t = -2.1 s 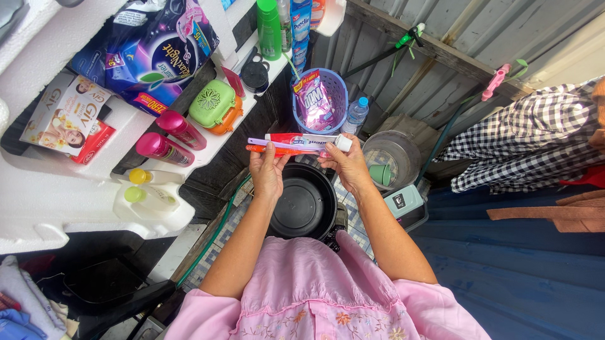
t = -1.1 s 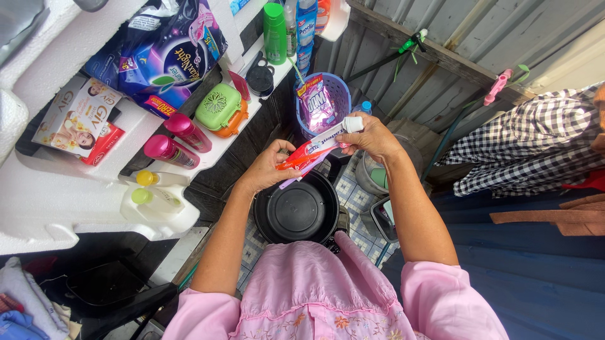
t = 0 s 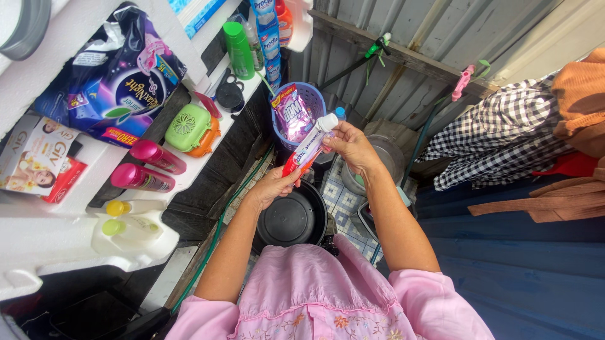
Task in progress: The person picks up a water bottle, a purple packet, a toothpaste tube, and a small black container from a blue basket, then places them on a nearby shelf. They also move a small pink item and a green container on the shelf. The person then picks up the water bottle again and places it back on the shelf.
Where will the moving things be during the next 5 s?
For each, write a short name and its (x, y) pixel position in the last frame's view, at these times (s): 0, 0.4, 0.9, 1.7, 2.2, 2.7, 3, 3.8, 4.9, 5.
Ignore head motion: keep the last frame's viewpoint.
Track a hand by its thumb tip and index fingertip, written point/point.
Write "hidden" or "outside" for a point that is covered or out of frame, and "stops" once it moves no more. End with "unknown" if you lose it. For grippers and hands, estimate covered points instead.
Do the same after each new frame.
toothpaste tube and toothbrushes bunch: (308, 147) (319, 133) (314, 137) (305, 149) (303, 156) (318, 136) (338, 102) (309, 106) stops
left hand: (299, 171)/(308, 174) (311, 157)/(316, 164) (308, 158)/(312, 167) (294, 164)/(299, 181) (290, 171)/(298, 184) (292, 152)/(295, 153) (289, 136)/(287, 131) (266, 134)/(265, 131) (265, 137)/(262, 133) (261, 136)/(259, 132)
right hand: (324, 139)/(323, 126) (336, 132)/(339, 119) (332, 130)/(336, 120) (318, 135)/(326, 114) (319, 152)/(316, 142) (336, 125)/(331, 124) (353, 94)/(353, 93) (309, 100)/(316, 96) (299, 123)/(302, 118) (294, 123)/(298, 117)

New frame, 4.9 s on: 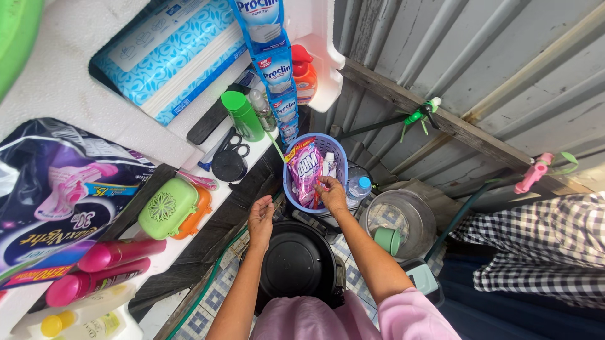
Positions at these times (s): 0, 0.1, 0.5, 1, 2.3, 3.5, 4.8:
toothpaste tube and toothbrushes bunch: (328, 170) (327, 168) (327, 168) (327, 168) hidden (316, 192) (320, 291)
purple BOOM detergent packet: (305, 170) (304, 169) (307, 161) (316, 162) (325, 165) (283, 187) (293, 238)
lavender-blue plastic basket: (315, 173) (315, 173) (315, 173) (315, 173) (315, 173) (302, 185) (317, 263)
left hand: (272, 204)/(270, 197) (268, 202)/(266, 195) (258, 202)/(258, 197) (258, 205)/(259, 200) (292, 199)/(281, 188) (281, 216)/(277, 204) (274, 291)/(260, 247)
right hand: (315, 186)/(320, 179) (310, 183)/(315, 176) (291, 178)/(300, 171) (311, 177)/(313, 176) (333, 172)/(334, 171) (348, 195)/(360, 185) (362, 263)/(391, 245)

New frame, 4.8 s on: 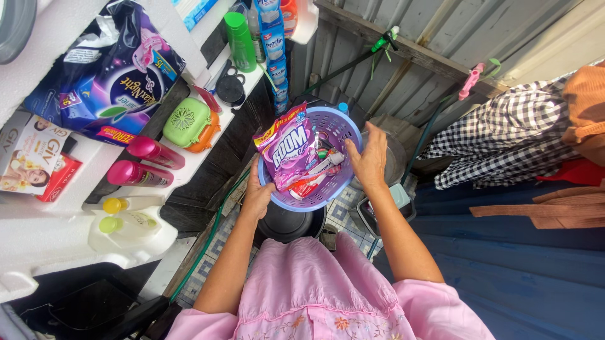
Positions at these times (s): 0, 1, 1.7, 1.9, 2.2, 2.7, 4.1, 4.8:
toothpaste tube and toothbrushes bunch: (316, 176) (317, 188) (306, 185) (301, 190) (293, 192) (278, 183) (267, 156) (260, 159)
purple BOOM detergent packet: (288, 146) (279, 163) (275, 166) (269, 171) (253, 177) (234, 176) (223, 168) (218, 170)
lavender-blue plastic basket: (311, 159) (315, 163) (313, 167) (306, 172) (291, 173) (271, 167) (255, 149) (248, 152)
small brown-handled scissors: hidden hidden hidden hidden (297, 148) (282, 106) (223, 63) (229, 68)
left hand: (278, 184)/(263, 151) (271, 183)/(266, 166) (262, 184)/(259, 166) (257, 188)/(254, 171) (244, 195)/(239, 177) (229, 197)/(221, 179) (230, 187)/(215, 177) (224, 190)/(207, 180)
right hand: (347, 141)/(368, 122) (308, 163)/(294, 143) (328, 154)/(330, 142) (322, 160)/(324, 143) (307, 156)/(307, 146) (278, 118)/(284, 108) (226, 69)/(225, 67) (231, 91)/(233, 82)

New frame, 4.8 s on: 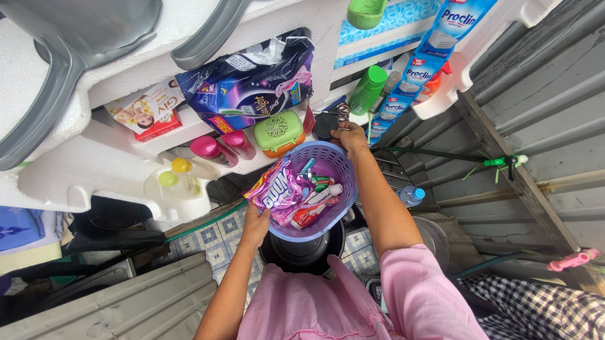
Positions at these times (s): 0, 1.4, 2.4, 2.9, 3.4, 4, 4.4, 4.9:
toothpaste tube and toothbrushes bunch: (317, 205) (311, 211) (312, 214) (313, 213) (313, 231) (304, 233) (284, 236) (279, 237)
purple BOOM detergent packet: (276, 189) (270, 196) (270, 196) (270, 193) (278, 200) (264, 205) (245, 216) (238, 221)
lavender-blue plastic basket: (310, 191) (304, 198) (305, 200) (306, 198) (313, 210) (301, 216) (280, 221) (274, 224)
small black round container: (326, 127) (331, 134) (337, 138) (348, 136) (321, 202) (316, 202) (294, 203) (286, 204)
left hand: (269, 209)/(263, 191) (264, 215)/(258, 198) (264, 217)/(258, 198) (264, 215)/(258, 195) (267, 222)/(266, 201) (253, 227)/(252, 205) (236, 238)/(231, 218) (229, 242)/(225, 223)
right hand: (331, 132)/(338, 125) (336, 135)/(333, 137) (343, 139)/(353, 130) (355, 142)/(357, 132) (328, 207)/(332, 191) (332, 178)/(336, 169) (300, 145)/(316, 145) (289, 143)/(307, 139)

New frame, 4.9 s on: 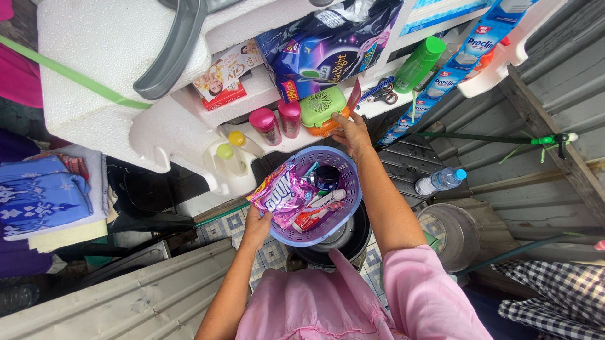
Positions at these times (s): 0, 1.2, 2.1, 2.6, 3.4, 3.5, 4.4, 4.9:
toothpaste tube and toothbrushes bunch: (319, 210) (319, 206) (317, 206) (315, 203) (316, 202) (315, 204) (306, 221) (292, 233)
purple BOOM detergent packet: (279, 193) (281, 188) (278, 187) (276, 183) (277, 181) (277, 181) (262, 215) (248, 234)
lavender-blue plastic basket: (314, 196) (315, 193) (313, 193) (311, 189) (312, 189) (311, 189) (296, 210) (283, 223)
small black round container: (326, 178) (328, 175) (325, 175) (323, 172) (326, 172) (325, 173) (306, 187) (288, 199)
left hand: (271, 213)/(267, 194) (272, 207)/(269, 188) (269, 207)/(265, 188) (268, 204)/(264, 186) (269, 201)/(265, 181) (268, 202)/(265, 183) (259, 238)/(250, 220) (248, 255)/(237, 240)
right hand: (335, 114)/(349, 112) (340, 117)/(350, 114) (343, 117)/(344, 118) (339, 118)/(345, 117) (345, 128)/(359, 121) (343, 131)/(356, 122) (288, 140)/(302, 130) (267, 141)/(280, 132)

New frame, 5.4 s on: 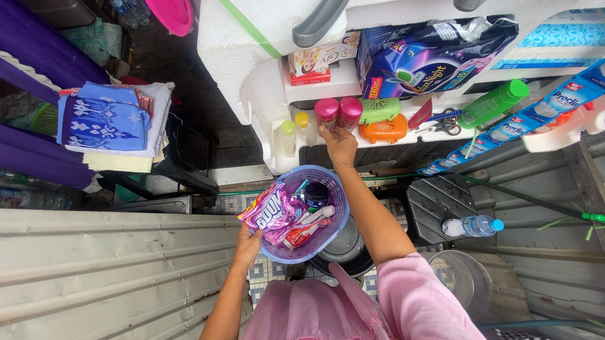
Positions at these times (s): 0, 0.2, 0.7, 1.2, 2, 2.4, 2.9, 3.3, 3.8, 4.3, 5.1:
small black round container: (316, 195) (316, 196) (316, 195) (319, 195) (320, 196) (323, 201) (325, 201) (323, 199) (327, 197) stops
pink shampoo bottle: (348, 114) (349, 115) (349, 115) (349, 115) (348, 115) (355, 126) (346, 125) (348, 119) (346, 117) (344, 119) (342, 120)
left hand: (262, 231)/(257, 213) (262, 231)/(258, 214) (262, 230)/(257, 212) (265, 229)/(261, 212) (264, 230)/(261, 212) (266, 233)/(263, 214) (266, 233)/(264, 216) (265, 232)/(263, 215) (269, 228)/(267, 212) stops
right hand: (321, 128)/(332, 128) (317, 125)/(326, 130) (327, 117)/(325, 128) (323, 116)/(324, 130) (318, 119)/(323, 139) (337, 135)/(342, 145) (336, 141)/(365, 123) (338, 134)/(358, 118) (332, 127)/(356, 113) (328, 129)/(358, 113) (330, 137)/(350, 122)

